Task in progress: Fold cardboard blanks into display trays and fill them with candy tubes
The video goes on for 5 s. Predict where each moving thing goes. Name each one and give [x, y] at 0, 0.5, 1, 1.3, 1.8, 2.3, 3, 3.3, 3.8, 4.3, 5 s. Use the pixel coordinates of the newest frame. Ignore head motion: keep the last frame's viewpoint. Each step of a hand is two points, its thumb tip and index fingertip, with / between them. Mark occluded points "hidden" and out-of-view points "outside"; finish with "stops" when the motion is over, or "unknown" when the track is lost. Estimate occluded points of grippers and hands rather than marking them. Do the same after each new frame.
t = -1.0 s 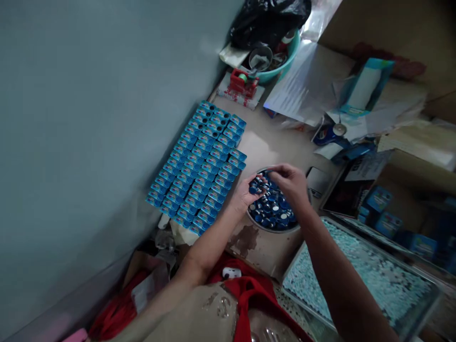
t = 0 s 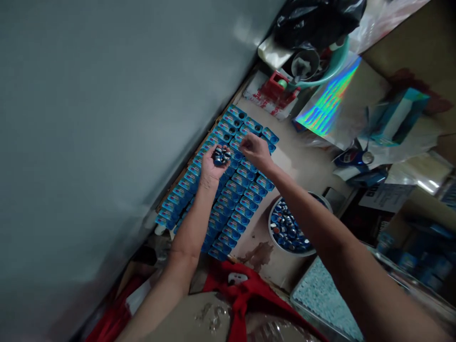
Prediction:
handful of blue and silver caps: [222, 156] [232, 161] [233, 151] [230, 146] [233, 147] [234, 138] [239, 153] [238, 142] [233, 146] [234, 141] [220, 140]
left hand: [215, 144]/[217, 147] [231, 149]/[233, 150] [229, 140]/[235, 137] [224, 136]/[232, 130] [226, 138]/[233, 132] [227, 128]/[237, 122] [237, 139]/[247, 135] [229, 126]/[242, 123] [225, 132]/[237, 128] [226, 128]/[236, 121] [211, 126]/[223, 119]
right hand: [238, 150]/[237, 147] [238, 163]/[235, 157] [251, 141]/[247, 139] [247, 140]/[249, 135] [249, 145]/[244, 142] [251, 136]/[253, 130] [259, 131]/[255, 131] [255, 125]/[259, 122] [237, 133]/[239, 139] unknown

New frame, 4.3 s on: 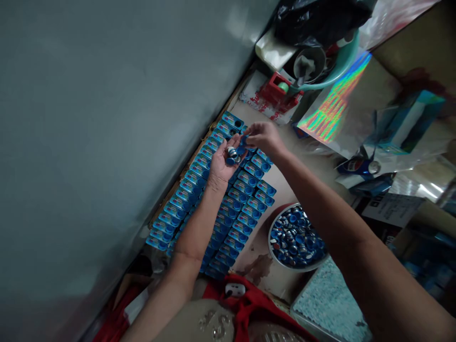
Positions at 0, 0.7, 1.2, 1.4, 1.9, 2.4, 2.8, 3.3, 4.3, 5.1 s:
handful of blue and silver caps: [232, 154] [218, 154] [216, 156] [213, 156] [218, 163] [221, 167] [226, 169] [223, 167] [206, 162] [204, 166]
left hand: [224, 140]/[234, 132] [207, 139]/[220, 130] [207, 144]/[218, 135] [203, 142]/[214, 135] [213, 154]/[219, 144] [214, 156]/[224, 149] [225, 162]/[227, 151] [219, 161]/[223, 150] [199, 158]/[203, 146] [198, 158]/[202, 153]

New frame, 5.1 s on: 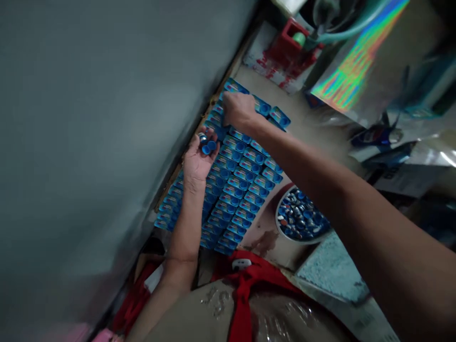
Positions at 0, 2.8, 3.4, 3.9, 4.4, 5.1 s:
round bowl of blue caps: [304, 213] outside outside [444, 25] [450, 21] [450, 21]
holographic sheet: [370, 65] [352, 82] [363, 118] [377, 168] [396, 198] outside
left hand: [200, 135]/[205, 129] [330, 76]/[320, 82] unknown
right hand: [224, 121]/[226, 114] [441, 120]/[438, 118] [447, 101]/[445, 97] [437, 74]/[412, 85] [417, 228]/[388, 207] outside

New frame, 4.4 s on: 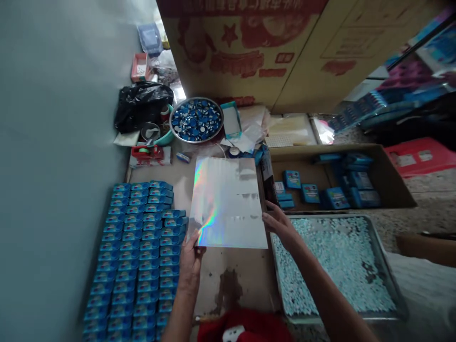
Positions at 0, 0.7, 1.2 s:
holographic sheet: [227, 202] [254, 153] [263, 145]
left hand: [202, 231]/[197, 230] [233, 177]/[229, 177] [235, 191]/[233, 188]
right hand: [265, 210]/[265, 200] [276, 167]/[278, 150] [291, 178]/[291, 175]

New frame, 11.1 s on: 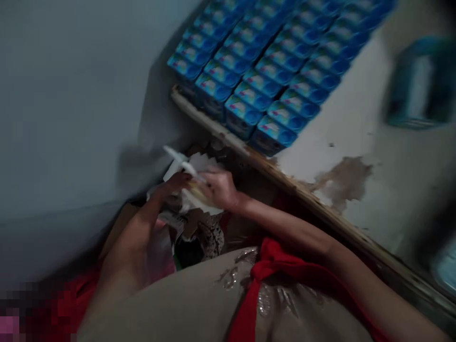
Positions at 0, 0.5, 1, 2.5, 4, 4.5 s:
stack of white cardboard blanks: [191, 177] [412, 196] [379, 195] [367, 218] stops
single white cardboard blank: hidden hidden hidden [369, 184] [350, 187] [381, 166]
right hand: [192, 181]/[196, 186] outside unknown

